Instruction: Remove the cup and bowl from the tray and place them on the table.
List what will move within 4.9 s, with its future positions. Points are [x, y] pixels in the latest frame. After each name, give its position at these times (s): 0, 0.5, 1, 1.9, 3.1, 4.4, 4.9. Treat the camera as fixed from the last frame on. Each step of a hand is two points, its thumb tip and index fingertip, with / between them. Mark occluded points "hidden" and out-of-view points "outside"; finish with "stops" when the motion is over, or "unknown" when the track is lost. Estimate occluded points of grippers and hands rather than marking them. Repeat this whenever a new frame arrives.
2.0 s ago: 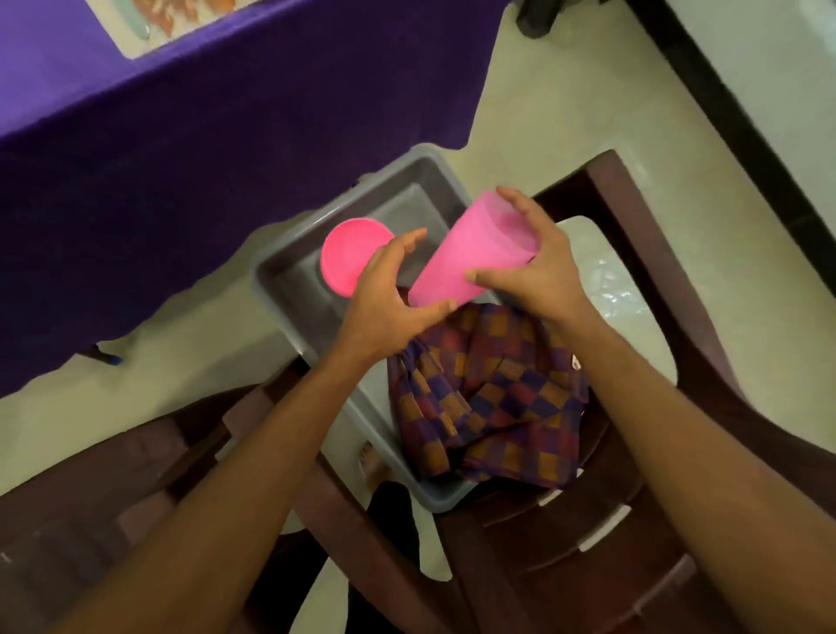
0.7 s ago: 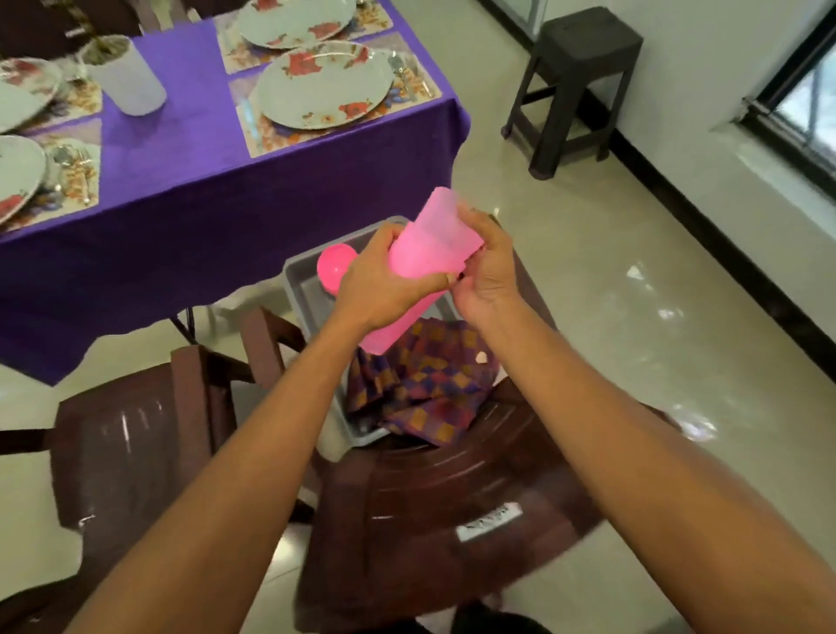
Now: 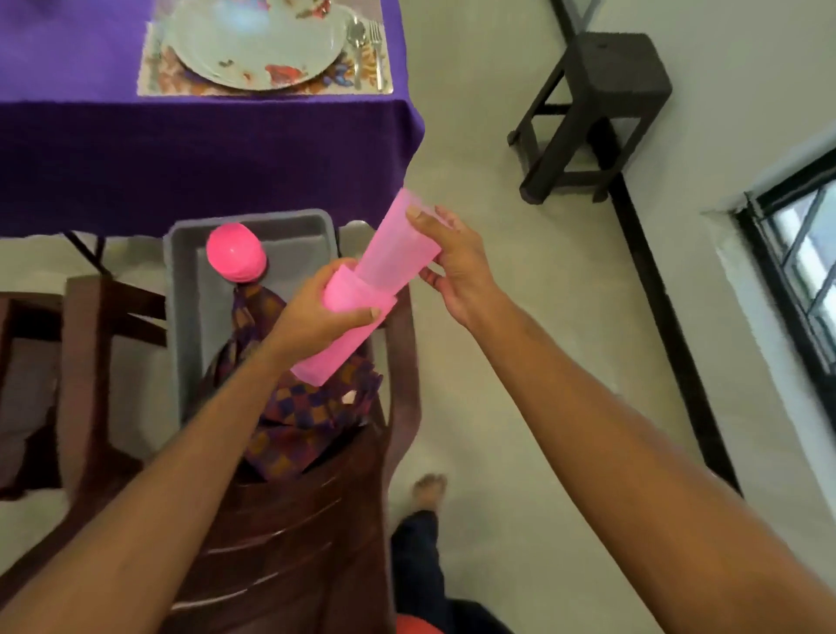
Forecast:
translucent pink cup: [398, 243] [411, 158] [394, 21] outside outside outside outside
translucent pink cup: [342, 327] [346, 238] [349, 94] outside outside outside outside
left hand: [383, 314]/[363, 269] [370, 215]/[336, 197] [363, 61]/[314, 63] outside outside outside outside
right hand: [407, 219]/[429, 215] [413, 135]/[426, 117] [388, 4]/outside outside outside outside outside

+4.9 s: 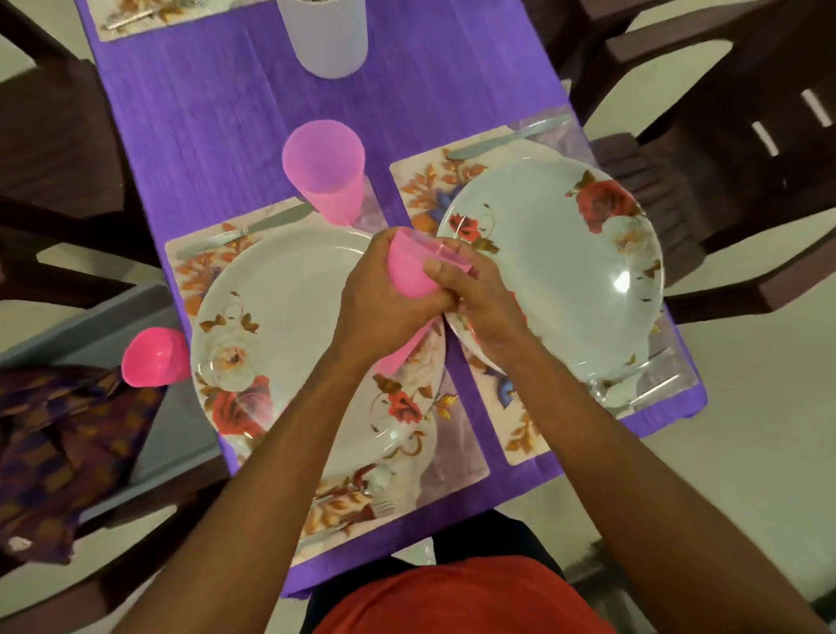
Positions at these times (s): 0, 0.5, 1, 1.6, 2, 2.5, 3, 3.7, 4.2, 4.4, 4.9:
translucent pink cup: [434, 251] [486, 137] [434, 140] [425, 149] stops
translucent pink cup: [413, 298] [394, 319] [385, 300] [381, 305] [331, 335] outside outside outside outside outside outside
left hand: [453, 290]/[419, 238] [436, 286]/[387, 245] [415, 264]/[367, 229] [409, 270]/[352, 231] [368, 301]/[296, 246] outside outside outside outside outside outside
right hand: [423, 267]/[421, 249] [495, 117]/[516, 104] [410, 162]/[456, 96] [439, 184]/[487, 117] [352, 286]/[344, 276] outside outside outside outside outside outside

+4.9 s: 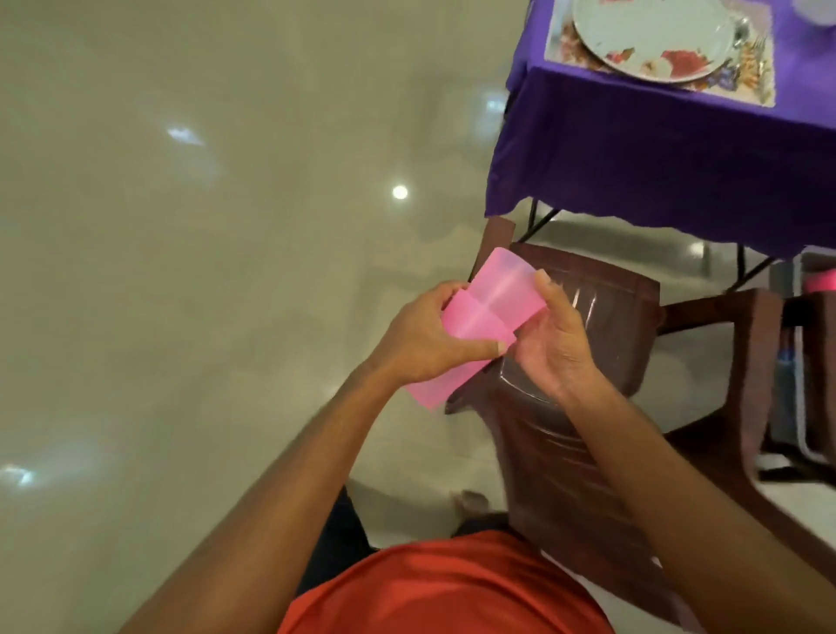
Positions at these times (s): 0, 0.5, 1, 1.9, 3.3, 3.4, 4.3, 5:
translucent pink cup: [507, 288] [443, 176] [571, 15] outside outside stops
translucent pink cup: [460, 348] [397, 203] [505, 40] outside outside outside outside outside
left hand: [504, 346]/[475, 290] [422, 195]/[426, 156] [531, 20]/outside outside outside outside outside outside
right hand: [528, 274]/[499, 273] [435, 146]/[448, 174] outside/[592, 19] outside outside outside outside/[699, 1] [715, 24]/[710, 27]

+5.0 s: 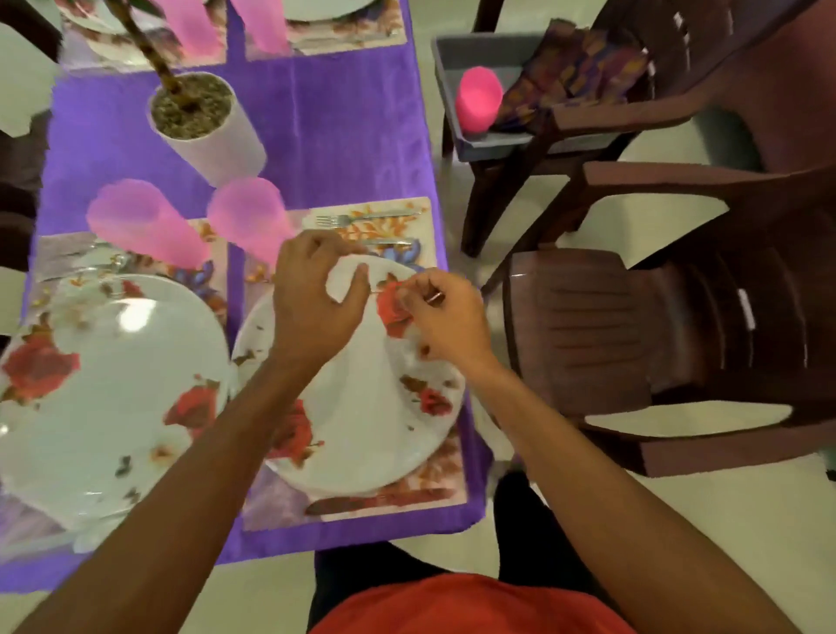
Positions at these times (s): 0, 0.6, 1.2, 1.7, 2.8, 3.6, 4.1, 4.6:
small pink bowl: [478, 98] [478, 98] [481, 93] [478, 105] [511, 96] [400, 329] [311, 448] [264, 502]
small pink bowl: hidden hidden hidden hidden [492, 111] [367, 397] outside outside
left hand: [356, 267]/[356, 251] [502, 208]/[493, 195] [426, 86]/[409, 64] [425, 86]/[408, 63] [500, 66]/[485, 83] [375, 397]/[359, 346] outside/[121, 552] outside
right hand: [403, 290]/[403, 295] [545, 235]/[547, 240] [490, 87]/[508, 80] [479, 114]/[489, 120] [525, 101]/[517, 95] [401, 293]/[402, 302] [315, 436]/[305, 451] [258, 476]/[267, 471]

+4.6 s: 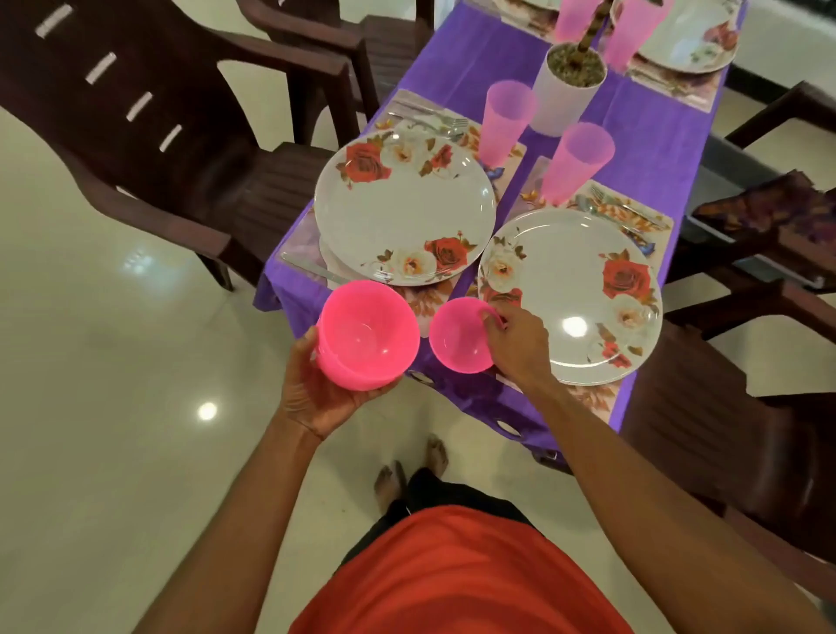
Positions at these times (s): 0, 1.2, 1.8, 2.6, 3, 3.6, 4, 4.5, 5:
small pink bowl: [370, 331] [368, 324] [429, 304] [413, 313] [410, 310] stops
small pink bowl: hidden hidden [291, 239] [302, 252] [310, 255] [273, 233] [164, 185] outside outside
small pink bowl: [355, 363] [337, 343] [271, 251] [281, 264] [289, 265] [245, 241] [116, 184] outside outside
left hand: [332, 338]/[372, 314] [332, 312]/[364, 304] [260, 206]/[317, 231] [273, 222]/[330, 246] [283, 224]/[336, 249] [236, 194]/[302, 222] [87, 133]/[179, 171] outside outside
right hand: [489, 311]/[484, 315] [399, 299]/[399, 297] [455, 285]/[455, 275] [444, 297]/[443, 289] [440, 296]/[442, 287] [315, 247]/[324, 243] [207, 191]/[202, 188] [6, 43]/[11, 40] outside

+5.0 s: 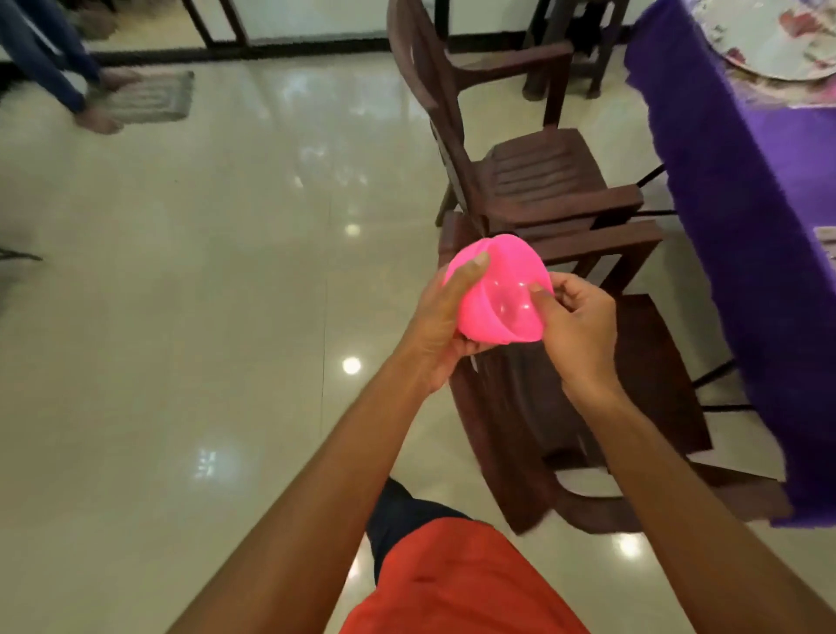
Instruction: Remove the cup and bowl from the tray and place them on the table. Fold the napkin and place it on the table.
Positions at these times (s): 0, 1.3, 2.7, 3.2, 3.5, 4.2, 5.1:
small pink bowl: [513, 288] outside outside outside stops
small pink bowl: [475, 298] outside outside outside outside outside outside
left hand: [496, 267]/[489, 260] outside outside outside outside outside outside
right hand: [532, 285]/[530, 277] outside outside outside outside outside outside

